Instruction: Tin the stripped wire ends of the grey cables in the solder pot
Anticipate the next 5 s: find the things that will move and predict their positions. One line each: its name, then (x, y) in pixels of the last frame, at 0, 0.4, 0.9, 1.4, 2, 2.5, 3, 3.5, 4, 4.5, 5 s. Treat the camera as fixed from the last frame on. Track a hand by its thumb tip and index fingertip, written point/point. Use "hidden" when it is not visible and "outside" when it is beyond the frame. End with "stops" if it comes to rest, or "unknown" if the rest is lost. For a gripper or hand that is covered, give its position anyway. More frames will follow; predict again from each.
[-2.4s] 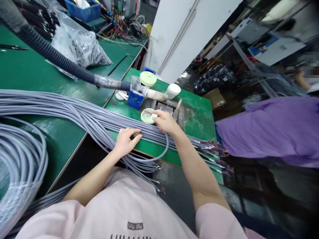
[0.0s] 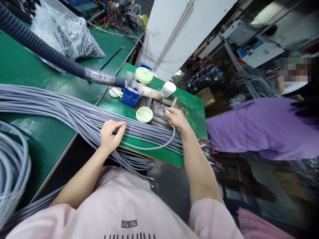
grey cable with stripped wire ends: (158, 147) (159, 168) (152, 175) (153, 177) (157, 164) (154, 159) (159, 147) (156, 144) (164, 166) (148, 182) (148, 183)
left hand: (124, 126)/(126, 125) (124, 127)/(126, 125) (138, 140)/(139, 139) (157, 157)/(154, 152) (127, 130)/(129, 128) (126, 129)/(128, 129) (126, 129)/(129, 128) (127, 129)/(129, 129) (128, 130)/(130, 130) (152, 150)/(150, 145) (152, 145)/(148, 146)
right hand: (164, 114)/(162, 110) (166, 152)/(162, 139) (163, 161)/(162, 151) (161, 162)/(161, 151) (154, 120)/(147, 116) (146, 116)/(141, 116) (165, 110)/(161, 108) (162, 111)/(160, 110) (168, 127)/(167, 114) (150, 157)/(154, 137) (150, 156)/(153, 139)

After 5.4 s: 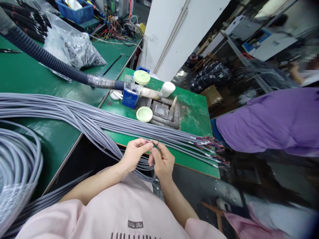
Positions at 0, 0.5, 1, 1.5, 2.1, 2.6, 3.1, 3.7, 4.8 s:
grey cable with stripped wire ends: (147, 179) (148, 178) (149, 175) (150, 176) (160, 155) (156, 145) (156, 145) (166, 136) (166, 161)
left hand: (154, 144)/(150, 147) (156, 143)/(150, 147) (153, 139)/(148, 145) (152, 135)/(150, 134) (137, 131)/(137, 130) (125, 123)/(126, 123) (125, 123)/(126, 122) (124, 124)/(124, 124) (134, 131)/(136, 130)
right hand: (153, 148)/(150, 142) (157, 148)/(156, 147) (155, 148)/(154, 143) (156, 140)/(155, 138) (153, 118)/(152, 117) (146, 111)/(145, 112) (146, 111)/(146, 111) (167, 106)/(166, 107) (167, 135)/(166, 126)

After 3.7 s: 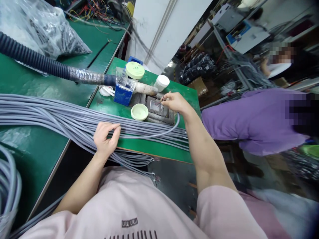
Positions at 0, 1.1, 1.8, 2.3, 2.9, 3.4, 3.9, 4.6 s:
grey cable with stripped wire ends: (162, 134) (167, 165) (161, 188) (164, 196) (163, 200) (161, 197) (162, 192) (158, 184)
left hand: (119, 127)/(119, 126) (131, 134)/(133, 133) (164, 158)/(164, 160) (167, 156)/(163, 148) (169, 153)/(165, 149) (167, 151)/(163, 151) (167, 157)/(164, 157) (159, 151)/(157, 149)
right hand: (162, 103)/(161, 103) (167, 136)/(165, 127) (168, 167)/(166, 163) (174, 164)/(174, 158) (172, 161)/(171, 156) (170, 162)/(170, 157) (170, 158)/(169, 154) (163, 149)/(160, 145)

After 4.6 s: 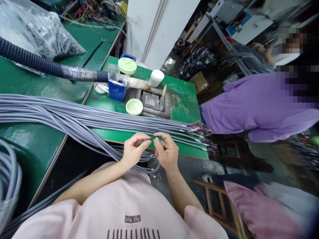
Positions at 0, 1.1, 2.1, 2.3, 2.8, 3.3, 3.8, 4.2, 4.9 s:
grey cable with stripped wire ends: (151, 172) (147, 147) (159, 132) (159, 132) (161, 136) (166, 158) (166, 174) (169, 178) (165, 185)
left hand: (151, 141)/(150, 139) (140, 120)/(136, 109) (151, 130)/(147, 115) (151, 129)/(148, 115) (151, 130)/(149, 116) (160, 139)/(159, 131) (184, 146)/(177, 149) (187, 148)/(176, 152) (182, 147)/(175, 146)
right hand: (155, 140)/(152, 136) (137, 110)/(136, 110) (155, 102)/(154, 102) (155, 103)/(154, 102) (161, 104)/(159, 103) (174, 134)/(176, 124) (177, 156)/(182, 143) (179, 158)/(187, 145) (180, 154)/(182, 141)

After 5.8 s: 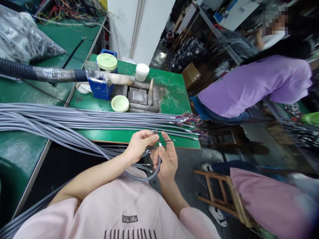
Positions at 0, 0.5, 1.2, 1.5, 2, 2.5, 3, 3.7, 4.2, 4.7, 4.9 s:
grey cable with stripped wire ends: (148, 179) (148, 178) (148, 177) (148, 176) (147, 177) (146, 176) (146, 176) (165, 165) (162, 164) (163, 139) (151, 155)
left hand: (160, 136)/(154, 138) (160, 136)/(153, 139) (157, 136)/(153, 138) (155, 136)/(152, 136) (154, 133)/(151, 134) (153, 134)/(150, 131) (152, 132)/(151, 133) (154, 150)/(157, 150) (152, 147)/(155, 147) (143, 132)/(140, 132) (136, 132)/(136, 130)
right hand: (160, 146)/(161, 132) (160, 146)/(159, 134) (161, 145)/(157, 138) (160, 144)/(157, 139) (158, 142)/(155, 139) (158, 141)/(155, 138) (157, 140)/(154, 136) (166, 143)/(164, 153) (160, 141)/(158, 148) (150, 135)/(151, 140) (148, 123)/(151, 132)

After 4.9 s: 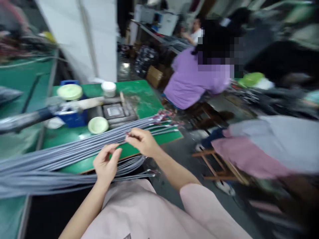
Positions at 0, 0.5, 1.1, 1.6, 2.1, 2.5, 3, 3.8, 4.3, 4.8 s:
grey cable with stripped wire ends: (137, 165) (121, 156) (121, 153) (124, 147) (122, 147) (137, 149) hidden hidden hidden hidden
grey cable with stripped wire ends: hidden hidden hidden hidden hidden hidden hidden (148, 170) (129, 179) (128, 180)
left hand: (117, 149)/(117, 147) (91, 153)/(93, 150) (88, 154)/(91, 151) (86, 152)/(88, 150) (87, 152)/(89, 149) (91, 151)/(91, 148) (123, 147)/(124, 143) (131, 158)/(132, 157) (126, 155)/(125, 157) (118, 150)/(115, 151)
right hand: (124, 137)/(131, 143) (96, 124)/(101, 126) (97, 123)/(101, 122) (114, 111)/(116, 112) (115, 110)/(116, 110) (133, 111)/(137, 121) (155, 166)/(160, 172) (154, 139)/(149, 140) (130, 163)/(129, 167) (128, 163)/(124, 164)

